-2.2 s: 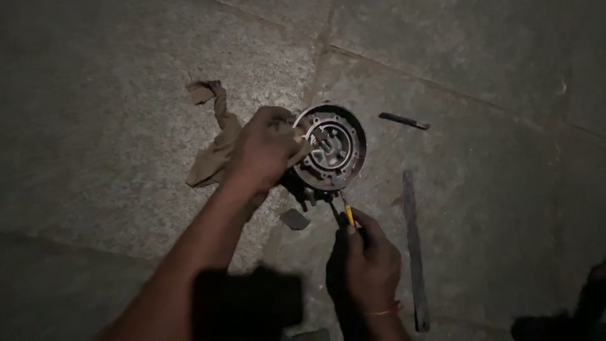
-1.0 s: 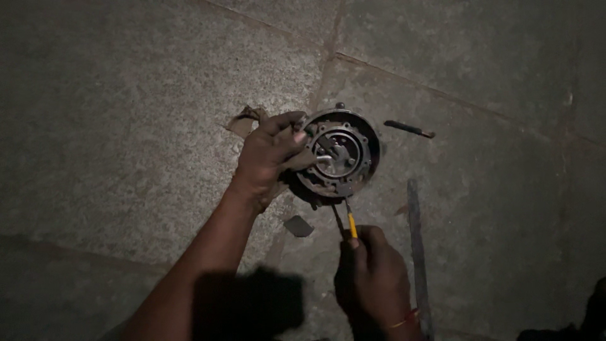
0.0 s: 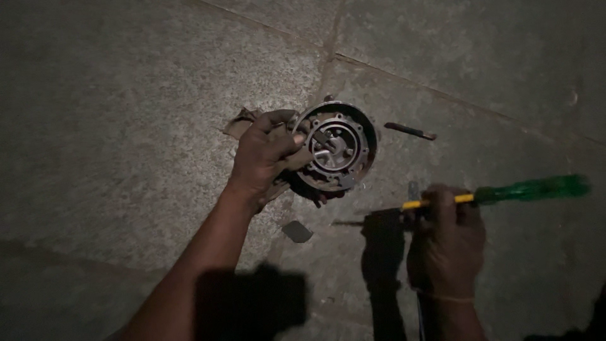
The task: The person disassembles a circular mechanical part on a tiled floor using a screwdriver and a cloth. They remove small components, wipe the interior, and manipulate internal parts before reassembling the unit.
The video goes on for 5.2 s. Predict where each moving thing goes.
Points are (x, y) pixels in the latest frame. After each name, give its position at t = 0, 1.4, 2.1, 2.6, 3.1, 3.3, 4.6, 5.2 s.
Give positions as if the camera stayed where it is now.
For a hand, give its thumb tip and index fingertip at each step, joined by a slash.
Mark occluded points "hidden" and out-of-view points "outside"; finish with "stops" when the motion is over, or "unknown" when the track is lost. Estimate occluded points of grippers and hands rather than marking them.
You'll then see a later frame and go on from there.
round metal housing: (334, 147) (334, 151) (345, 152) (348, 151) (344, 150) (344, 150) (338, 148) (334, 147)
green and yellow screwdriver: (468, 198) (421, 204) (465, 170) (441, 156) (466, 192) (466, 183) (449, 182) (382, 209)
left hand: (301, 135)/(298, 115) (301, 137)/(300, 119) (320, 130)/(316, 114) (328, 130)/(319, 114) (322, 128)/(313, 112) (322, 127)/(315, 112) (303, 127)/(304, 114) (301, 129)/(301, 117)
right hand: (433, 201)/(427, 196) (370, 186)/(379, 181) (404, 177)/(415, 167) (382, 172)/(390, 167) (410, 183)/(425, 176) (406, 180)/(414, 176) (394, 172)/(407, 166) (349, 186)/(352, 178)

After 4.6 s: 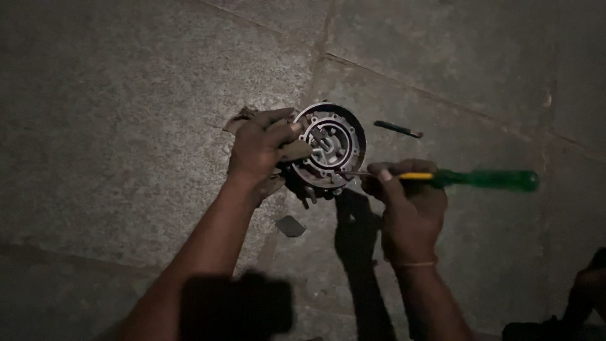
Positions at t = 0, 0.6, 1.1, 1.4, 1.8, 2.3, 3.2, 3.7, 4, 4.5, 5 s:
green and yellow screwdriver: (436, 177) (372, 205) (439, 176) (428, 162) (393, 221) (428, 171) (432, 191) (408, 210) (433, 194) (404, 168) (437, 223)
right hand: (383, 168)/(396, 163) (340, 182)/(343, 175) (383, 168)/(389, 163) (373, 160)/(378, 157) (352, 189)/(357, 178) (374, 169)/(381, 161) (379, 181)/(385, 175) (360, 185)/(365, 179) (380, 185)/(386, 178) (355, 175)/(354, 168) (396, 206)/(403, 200)

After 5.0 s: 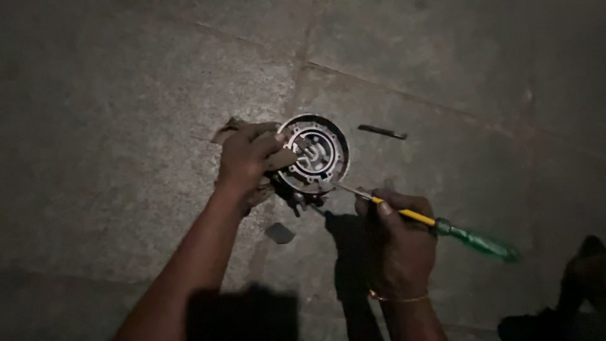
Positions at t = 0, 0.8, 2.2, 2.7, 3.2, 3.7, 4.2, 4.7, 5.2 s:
green and yellow screwdriver: (426, 221) (375, 175) (411, 246) (428, 217) (418, 172) (388, 145) (431, 148) (394, 141) (366, 127)
brown cloth rag: (243, 156) (247, 157) (203, 131) (225, 169) (224, 170) (222, 170) (222, 170) (221, 167) (218, 166)
left hand: (280, 136)/(282, 129) (281, 131)/(288, 127) (276, 104)/(268, 105) (325, 167)/(323, 152) (328, 164)/(333, 145) (319, 155)/(323, 138) (321, 170)/(319, 165) (316, 167)/(320, 158) (303, 164)/(302, 145)
right hand: (385, 207)/(392, 201) (345, 164)/(346, 160) (379, 242)/(380, 238) (381, 214)/(385, 207) (370, 167)/(377, 163) (345, 157)/(347, 152) (382, 150)/(386, 147) (349, 152)/(352, 148) (337, 150)/(344, 147)

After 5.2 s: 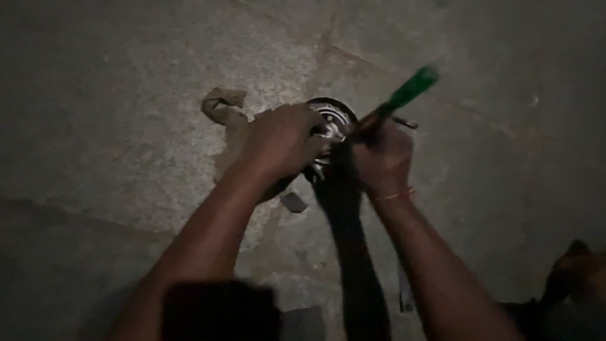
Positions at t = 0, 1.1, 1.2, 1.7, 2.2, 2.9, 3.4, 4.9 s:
green and yellow screwdriver: (381, 112) (390, 116) (388, 123) (391, 119) (393, 110) (389, 105) (411, 130) (412, 214)
brown cloth rag: (237, 137) (273, 145) (270, 147) (269, 142) (271, 137) (272, 134) (273, 132) (251, 94)
left hand: (317, 143)/(317, 125) (311, 88)/(296, 64) (304, 106)/(283, 74) (283, 139)/(294, 124) (312, 150)/(300, 122) (314, 154)/(302, 117) (317, 148)/(306, 113) (280, 84)/(276, 76)
right hand: (351, 132)/(358, 130) (386, 108)/(415, 58) (394, 109)/(420, 67) (401, 103)/(431, 62) (398, 92)/(437, 53) (386, 72)/(427, 36) (422, 104)/(448, 106) (418, 202)/(414, 199)

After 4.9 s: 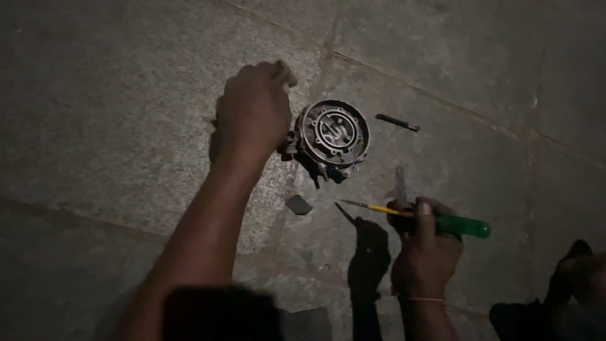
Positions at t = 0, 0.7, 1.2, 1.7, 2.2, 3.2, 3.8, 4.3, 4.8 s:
round metal housing: (334, 134) (330, 135) (323, 149) (331, 153) (342, 156) (335, 149) stops
green and yellow screwdriver: (415, 216) (384, 244) (430, 262) (414, 260) (428, 239) (428, 225) (407, 218) (442, 202) (425, 193)
brown cloth rag: (256, 99) (240, 97) stops
left hand: (284, 89)/(280, 82) (306, 136)/(295, 117) (296, 149)/(282, 121) (312, 136)/(308, 127) (326, 135)/(309, 124) (310, 129)/(304, 125) (315, 129)/(305, 127) (311, 130)/(309, 131) (313, 131)/(303, 131)
right hand: (421, 204)/(417, 201) (347, 219)/(350, 218) (385, 221)/(393, 221) (374, 217)/(380, 211) (377, 200)/(380, 198) (393, 198)/(391, 197) (365, 186)/(369, 186) (390, 172)/(391, 176) (374, 168)/(376, 174)

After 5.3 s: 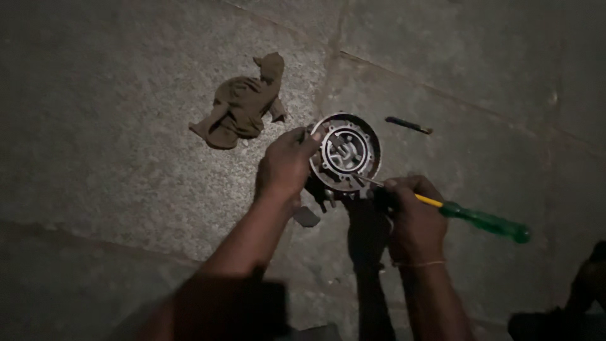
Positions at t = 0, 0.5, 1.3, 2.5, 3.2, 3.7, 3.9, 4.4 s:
round metal housing: (345, 152) (346, 152) (344, 151) (339, 140) stops
green and yellow screwdriver: (443, 206) (447, 193) (400, 173) (422, 201) (462, 184) (443, 146) (421, 137) (458, 196)
left hand: (317, 136)/(309, 136) (319, 132)/(317, 133) (318, 133)/(318, 136) (306, 128)/(312, 132) (317, 133)/(314, 122) (318, 134)/(310, 116) (316, 134)/(310, 116) (314, 132)/(306, 117)
right hand: (390, 180)/(391, 186) (379, 178)/(382, 176) (352, 174)/(357, 169) (415, 194)/(407, 194) (404, 168)/(409, 164) (386, 151)/(389, 152) (375, 153)/(381, 152) (406, 171)/(410, 173)

